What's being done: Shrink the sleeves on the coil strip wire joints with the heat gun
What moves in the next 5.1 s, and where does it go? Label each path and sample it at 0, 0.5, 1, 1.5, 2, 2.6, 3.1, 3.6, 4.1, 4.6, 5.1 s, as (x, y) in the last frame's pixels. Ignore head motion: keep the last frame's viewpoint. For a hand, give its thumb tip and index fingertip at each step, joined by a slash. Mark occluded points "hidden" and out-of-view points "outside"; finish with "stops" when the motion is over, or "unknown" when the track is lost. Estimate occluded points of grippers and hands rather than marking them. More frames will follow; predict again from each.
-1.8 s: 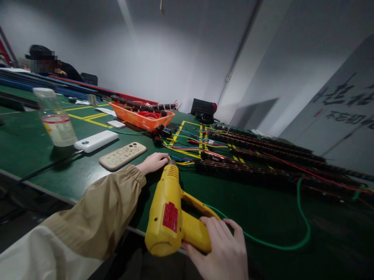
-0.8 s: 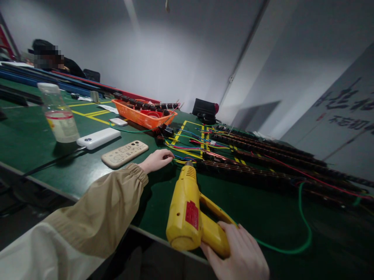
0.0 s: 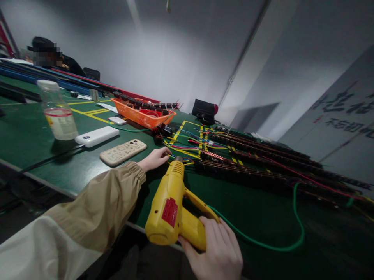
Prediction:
yellow heat gun: (174, 209) (166, 203) (186, 209) (194, 212) (197, 213) (193, 215) (193, 211) (173, 200) (166, 197) (185, 204) (191, 205)
right hand: (180, 233)/(199, 219) (174, 224)/(190, 214) (197, 232)/(209, 220) (204, 234)/(218, 223) (205, 234)/(218, 221) (203, 234)/(217, 222) (203, 235)/(216, 223) (179, 224)/(195, 216) (176, 224)/(187, 208) (196, 230)/(206, 217) (199, 229)/(213, 217)

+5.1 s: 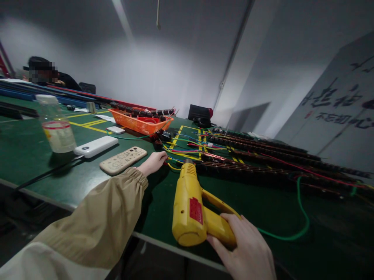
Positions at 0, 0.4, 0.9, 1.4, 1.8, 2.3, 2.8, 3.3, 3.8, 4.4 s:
yellow heat gun: (197, 208) (195, 206) (173, 200) (169, 202) (182, 207) (197, 211) (195, 211) (180, 202) (168, 194) (169, 195)
right hand: (207, 232)/(220, 219) (207, 232)/(220, 219) (184, 224)/(196, 215) (183, 231)/(192, 215) (198, 234)/(207, 220) (211, 238)/(222, 222) (207, 234)/(219, 222) (195, 227)/(200, 215) (184, 219)/(190, 204) (185, 221)/(192, 205)

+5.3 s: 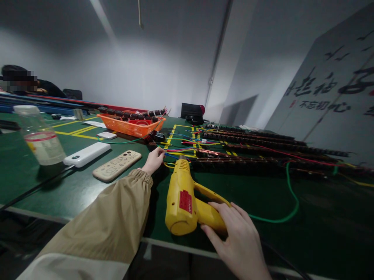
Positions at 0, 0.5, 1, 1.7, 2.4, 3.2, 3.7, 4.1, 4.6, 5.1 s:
yellow heat gun: (188, 200) (180, 198) (168, 192) (179, 197) (188, 201) (176, 194) (167, 191) (170, 194) (196, 203) (191, 202)
right hand: (205, 222)/(209, 207) (194, 221)/(199, 203) (180, 218)/(186, 197) (198, 221)/(201, 202) (205, 224)/(211, 204) (193, 217)/(195, 199) (185, 215)/(189, 191) (203, 222)/(206, 201) (234, 232)/(235, 211) (226, 232)/(226, 211)

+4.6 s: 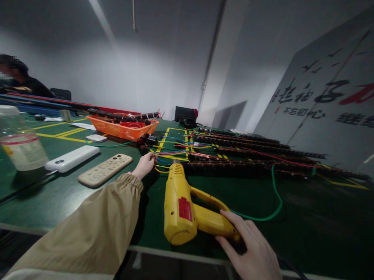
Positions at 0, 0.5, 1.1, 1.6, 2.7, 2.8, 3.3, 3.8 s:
yellow heat gun: (186, 206) (181, 205) (159, 195) (161, 195) (181, 206) (181, 206) (165, 200) (157, 195)
right hand: (223, 234)/(224, 212) (215, 234)/(215, 213) (189, 219)/(190, 199) (191, 222)/(192, 202) (211, 240)/(216, 218) (210, 241)/(215, 218) (192, 228)/(194, 208) (186, 224)/(189, 206)

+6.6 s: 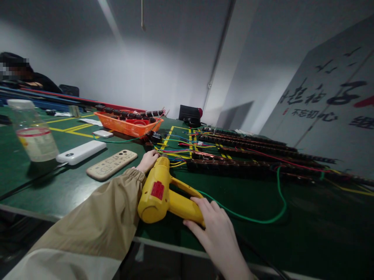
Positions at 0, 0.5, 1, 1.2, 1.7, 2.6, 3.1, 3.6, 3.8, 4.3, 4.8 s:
yellow heat gun: (161, 191) (161, 189) (167, 196) (174, 198) (183, 203) (169, 195) (163, 190) (176, 200) (184, 203) stops
right hand: (188, 220)/(191, 202) (186, 218)/(191, 202) (196, 223)/(198, 208) (203, 229)/(207, 212) (212, 234)/(215, 215) (196, 224)/(199, 208) (190, 218)/(194, 203) (205, 230)/(208, 213) (213, 233)/(216, 215) (211, 240)/(220, 221) (213, 240)/(221, 221)

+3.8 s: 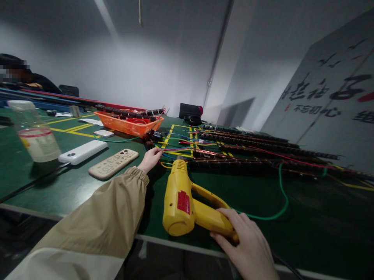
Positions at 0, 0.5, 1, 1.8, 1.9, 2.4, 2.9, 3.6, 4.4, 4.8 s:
yellow heat gun: (186, 201) (185, 203) (185, 203) (170, 192) (167, 189) (165, 190) (177, 197) (180, 198) (164, 198) (178, 217)
left hand: (162, 152)/(163, 154) (161, 154)/(164, 155) (165, 154)/(165, 158) (163, 150)/(164, 154) (163, 150)/(164, 154) (163, 151)/(165, 153) (162, 152)/(165, 154) (162, 153)/(165, 155) (165, 149)/(167, 152) (179, 162)/(178, 164)
right hand: (215, 230)/(218, 212) (213, 237)/(222, 218) (215, 237)/(223, 218) (196, 219)/(199, 204) (193, 216)/(196, 201) (192, 216)/(195, 201) (206, 226)/(211, 209) (209, 229)/(214, 212) (197, 227)/(196, 206) (205, 250)/(215, 222)

